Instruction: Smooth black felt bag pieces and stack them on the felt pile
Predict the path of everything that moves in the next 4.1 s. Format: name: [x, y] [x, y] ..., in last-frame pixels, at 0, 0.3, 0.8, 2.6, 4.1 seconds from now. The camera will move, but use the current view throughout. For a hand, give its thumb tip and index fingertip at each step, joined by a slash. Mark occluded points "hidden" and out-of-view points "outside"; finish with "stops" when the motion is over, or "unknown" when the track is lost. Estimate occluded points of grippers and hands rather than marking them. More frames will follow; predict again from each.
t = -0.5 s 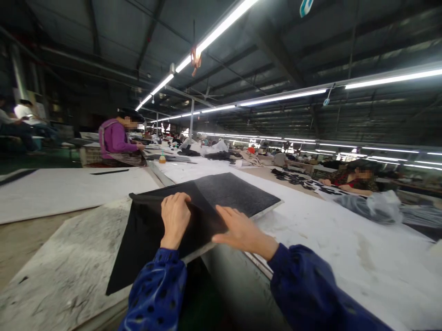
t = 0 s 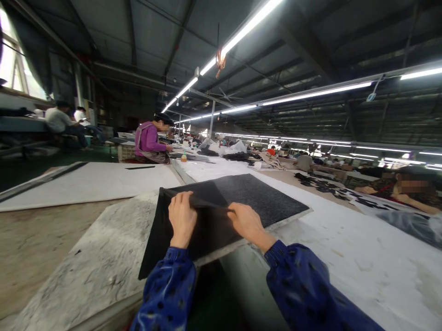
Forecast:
black felt bag piece: [193, 232] [193, 230] [190, 232] outside outside
left hand: [187, 206]/[192, 194] [179, 211]/[184, 197] [155, 224]/[164, 209] [300, 258]/[294, 257] [300, 280]/[298, 280]
right hand: [231, 214]/[228, 215] [231, 217]/[229, 219] [230, 212]/[225, 212] outside [306, 285]/[305, 291]

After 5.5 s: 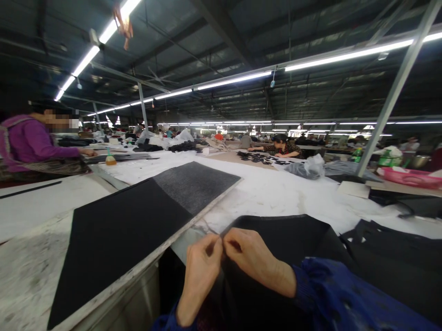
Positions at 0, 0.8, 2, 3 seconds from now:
black felt bag piece: [283, 290] [277, 285] [275, 282] [275, 279]
left hand: [222, 239]/[225, 252] [210, 230]/[214, 245] [222, 240]/[224, 239] [225, 235]/[222, 238]
right hand: [230, 243]/[230, 252] [230, 234]/[228, 238] [230, 217]/[232, 228] [231, 221]/[233, 226]

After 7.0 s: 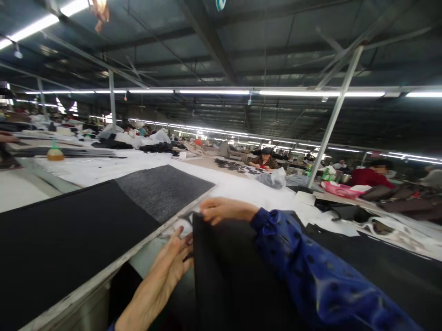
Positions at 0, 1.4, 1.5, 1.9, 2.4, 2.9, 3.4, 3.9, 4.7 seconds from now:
black felt bag piece: [259, 285] [259, 298] [262, 300] [268, 306] [268, 310] [264, 313] [270, 312] [262, 310] [251, 303]
left hand: [180, 233]/[188, 223] [257, 232]/[252, 228] unknown
right hand: [204, 215]/[199, 209] [287, 250]/[282, 240] [287, 251]/[281, 240] [290, 243]/[285, 241] [284, 234]/[279, 234] [282, 234]/[280, 236] [286, 233]/[280, 235] [285, 238]/[271, 235] [274, 241]/[253, 237]

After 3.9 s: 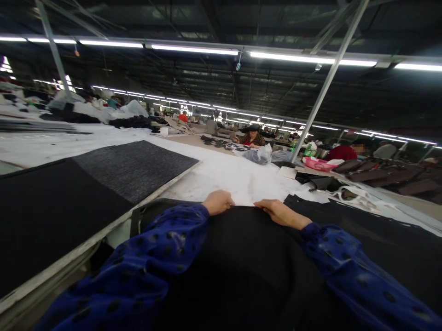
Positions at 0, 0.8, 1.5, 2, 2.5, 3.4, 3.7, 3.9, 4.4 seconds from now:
black felt bag piece: [242, 271] [232, 268] [218, 266] [207, 266] [233, 261] [292, 264] [281, 269] [277, 268] [277, 268]
left hand: [229, 206]/[235, 207] [215, 207]/[222, 211] [194, 207]/[202, 212] [183, 207]/[191, 212] [185, 205]/[190, 209] [230, 213]/[235, 213] [231, 211]/[235, 213] [219, 212]/[224, 214] [204, 214]/[209, 219]
right hand: [266, 209]/[254, 208] [256, 212]/[236, 211] [241, 211]/[220, 210] [225, 212]/[204, 209] [253, 203]/[261, 195] [315, 202]/[311, 201] [256, 215]/[243, 215] [251, 217]/[237, 215] [250, 218]/[228, 212]

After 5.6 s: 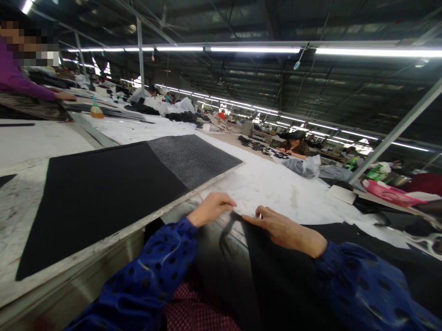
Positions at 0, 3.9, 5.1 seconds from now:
black felt bag piece: [307, 290] hidden [375, 257]
black felt bag piece: [100, 198] [110, 189] [49, 206]
left hand: [233, 208]/[237, 210] [39, 159]/[55, 160] unknown
right hand: [272, 229]/[240, 217] [189, 193]/[179, 184] [45, 180]/outside

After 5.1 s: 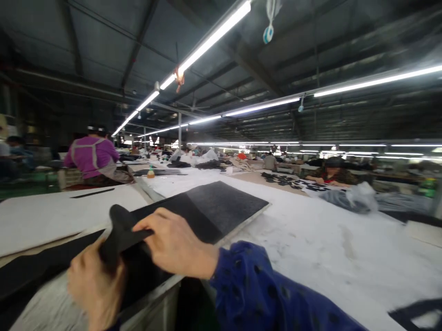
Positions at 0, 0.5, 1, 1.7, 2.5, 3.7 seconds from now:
black felt bag piece: [142, 253] [246, 303] outside outside outside outside

